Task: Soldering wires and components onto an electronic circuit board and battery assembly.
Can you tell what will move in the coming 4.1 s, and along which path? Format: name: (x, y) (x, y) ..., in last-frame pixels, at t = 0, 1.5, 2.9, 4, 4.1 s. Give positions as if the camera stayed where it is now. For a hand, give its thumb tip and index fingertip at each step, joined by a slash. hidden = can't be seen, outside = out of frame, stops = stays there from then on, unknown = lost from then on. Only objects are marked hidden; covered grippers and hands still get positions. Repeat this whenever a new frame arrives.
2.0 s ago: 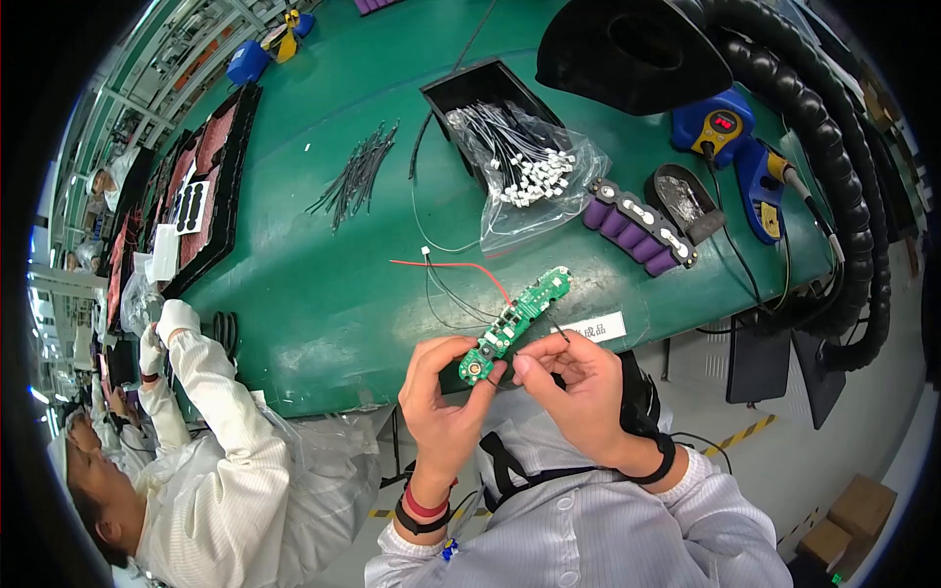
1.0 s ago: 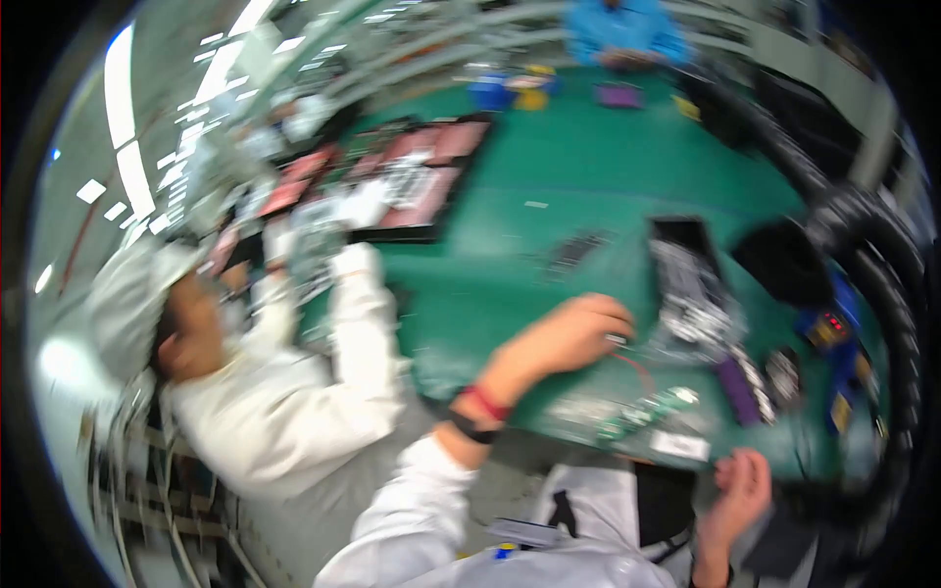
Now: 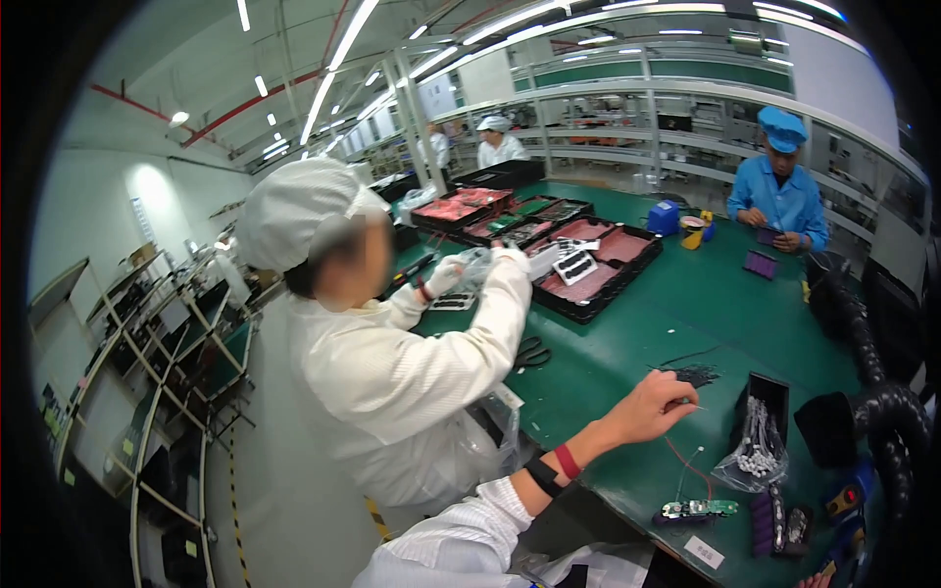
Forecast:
solder wire in a black sleeve: (691, 354) (731, 398) (714, 403) (706, 404) (706, 405)
left hand: (691, 412)/(688, 410) (644, 430)/(647, 428) (659, 515)/(675, 508) stops
right hand: (827, 577)/(832, 566) (832, 579)/(839, 579) (681, 575)/(708, 556) stops

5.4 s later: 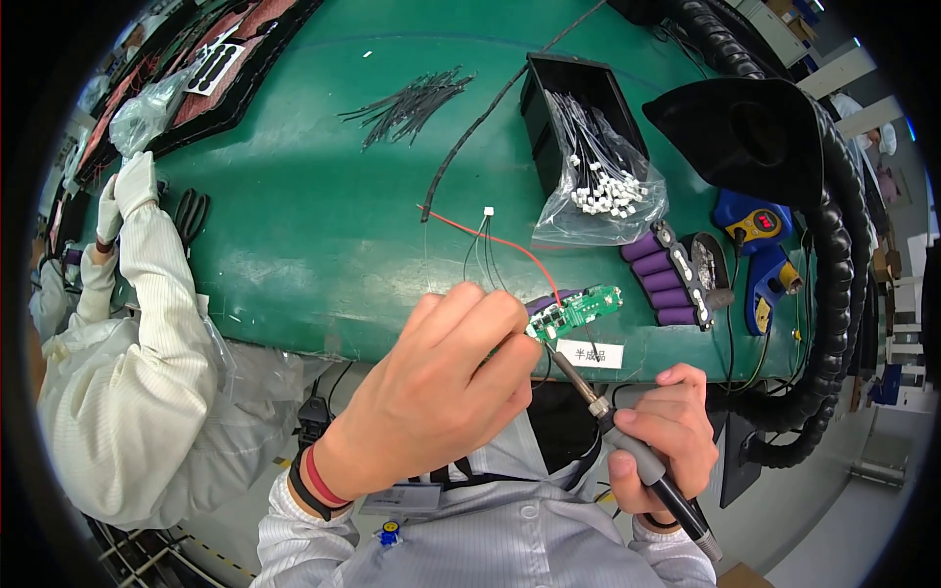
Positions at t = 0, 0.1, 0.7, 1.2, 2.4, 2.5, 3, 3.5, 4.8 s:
soldering iron with grey and black handle: (632, 448) (633, 447) (633, 450) (632, 450) (779, 387) (778, 382) (779, 388) (757, 376) (807, 310)
solder wire in a black sleeve: (468, 135) (468, 134) (468, 130) (470, 131) (517, 90) (517, 90) (517, 92) (516, 43) outside
left hand: (497, 367)/(526, 356) (497, 367)/(526, 356) (498, 366)/(528, 355) (499, 367)/(528, 357) (347, 245)/(361, 207) (346, 256)/(363, 215) (456, 231)/(491, 215) (413, 165)/(415, 155) (327, 185)/(347, 124)
right hand: (601, 446)/(620, 414) (601, 447)/(620, 415) (603, 454)/(625, 417) (602, 454)/(624, 418) (774, 369)/(786, 358) (774, 361)/(785, 350) (772, 364)/(783, 352) (739, 352)/(753, 339) (769, 339)/(765, 322)

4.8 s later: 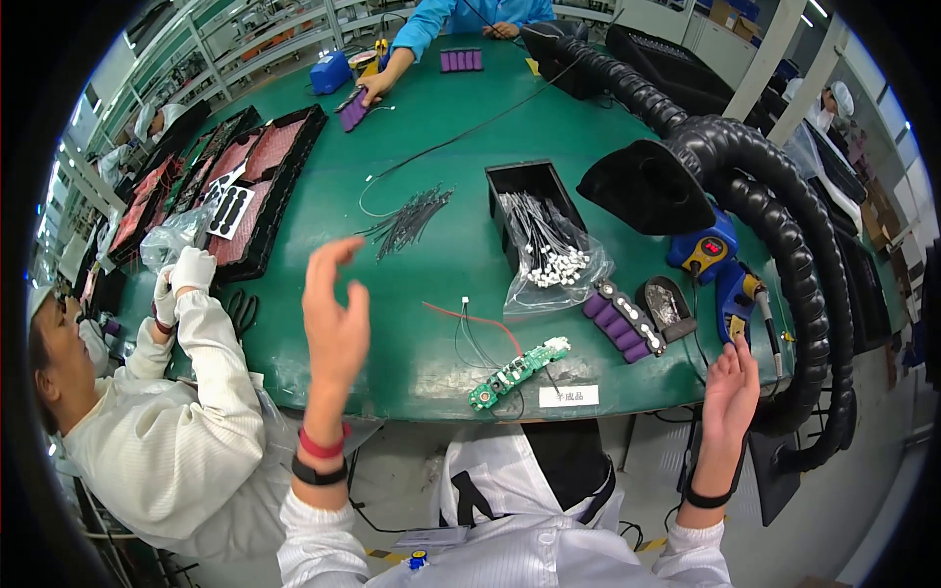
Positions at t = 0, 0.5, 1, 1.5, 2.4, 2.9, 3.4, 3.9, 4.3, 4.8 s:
green circuit board and purple battery pack assembly with wires: (519, 372) (517, 372) (481, 379) (471, 372) (471, 371) (470, 372) (470, 368) stops
left hand: (353, 293)/(361, 248) (485, 413)/(462, 367) (482, 428)/(460, 376) (477, 417)/(457, 380) (474, 421)/(454, 384) (451, 405)/(447, 372) (443, 397)/(443, 355) (443, 401)/(432, 338) (469, 402)/(468, 352) (488, 407)/(487, 390)
right hand: (742, 349)/(737, 335) (556, 376)/(565, 327) (492, 427)/(508, 403) (529, 402)/(531, 369) (553, 397)/(559, 375) (551, 422)/(534, 406) (512, 442)/(499, 427) (510, 419)/(506, 409) (514, 406)/(508, 402) (502, 407)/(498, 391)

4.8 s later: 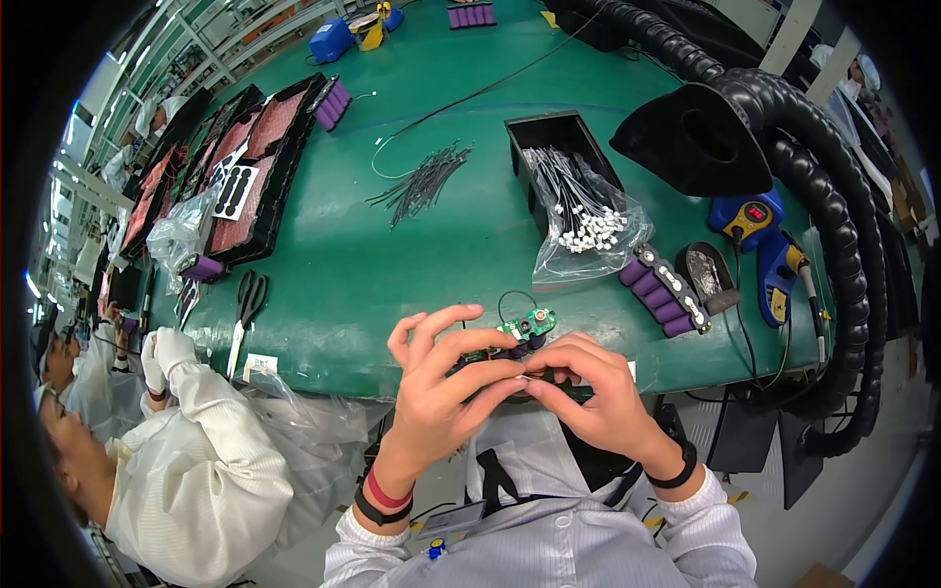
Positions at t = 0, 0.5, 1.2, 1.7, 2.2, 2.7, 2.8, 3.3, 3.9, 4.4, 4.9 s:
left hand: (517, 386)/(516, 369) (509, 387)/(518, 372) (495, 391)/(506, 384) (476, 354)/(449, 307) (470, 349)/(438, 304) (472, 349)/(427, 306) (473, 348)/(427, 305) (470, 348)/(431, 304) (471, 337)/(433, 284) (473, 327)/(445, 262) (482, 321)/(452, 262)
right hand: (532, 386)/(529, 369) (529, 387)/(532, 371) (530, 383)/(528, 371) (533, 344)/(534, 330) (538, 329)/(542, 318) (539, 327)/(545, 318) (540, 326)/(545, 317) (534, 327)/(535, 316) (535, 325)/(540, 317) (536, 321)/(541, 316) (550, 307)/(554, 303)

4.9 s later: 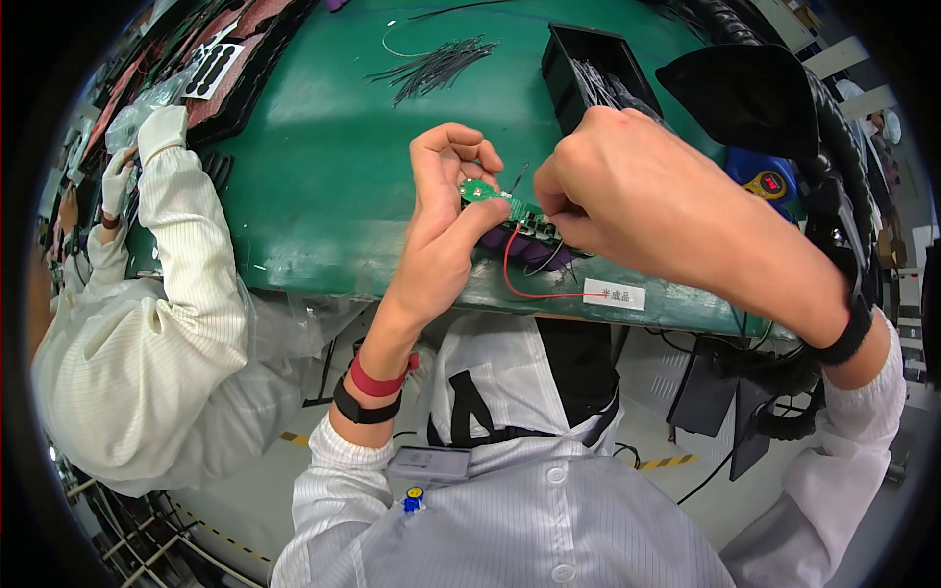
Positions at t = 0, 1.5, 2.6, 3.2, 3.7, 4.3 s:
left hand: (501, 209)/(478, 136) (503, 226)/(459, 169) (449, 254)/(437, 204) (433, 247)/(429, 206) (442, 240)/(470, 230) (420, 200)/(440, 202)
right hand: (589, 204)/(594, 201) (593, 338)/(593, 302) (585, 287)/(588, 271) (547, 287)/(562, 288) (513, 265)/(527, 269) (634, 188)/(627, 169)

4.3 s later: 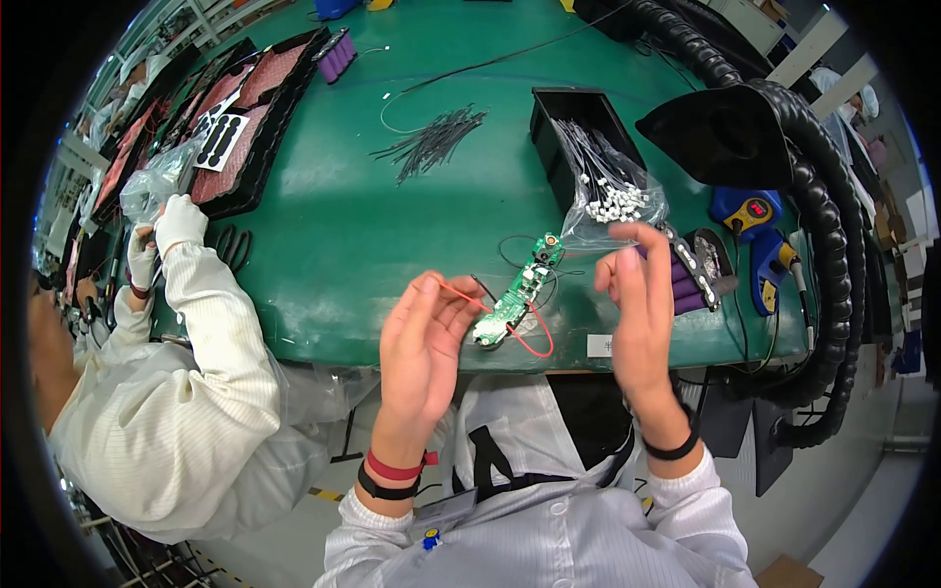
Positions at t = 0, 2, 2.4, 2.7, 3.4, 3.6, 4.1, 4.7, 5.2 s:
green circuit board and purple battery pack assembly with wires: (519, 293) (580, 316) (567, 318) (570, 320) (584, 316) stops
soldering iron with grey and black handle: (800, 276) (800, 276) (800, 276) (800, 276) (681, 413) (641, 412) (612, 400) (600, 407) (597, 412)
left hand: (428, 281)/(446, 281) (508, 322)/(508, 311) (493, 325)/(493, 316) (495, 326)/(498, 316) (511, 324)/(512, 312) (513, 325)/(515, 312) (514, 327)/(519, 317) stops
right hand: (617, 252)/(611, 232) (590, 348)/(609, 290) (797, 327)/(790, 310) (799, 282)/(792, 278) (658, 446)/(697, 395) (617, 428)/(649, 386) (597, 398)/(618, 372) (590, 403)/(606, 377) (585, 406)/(592, 380)

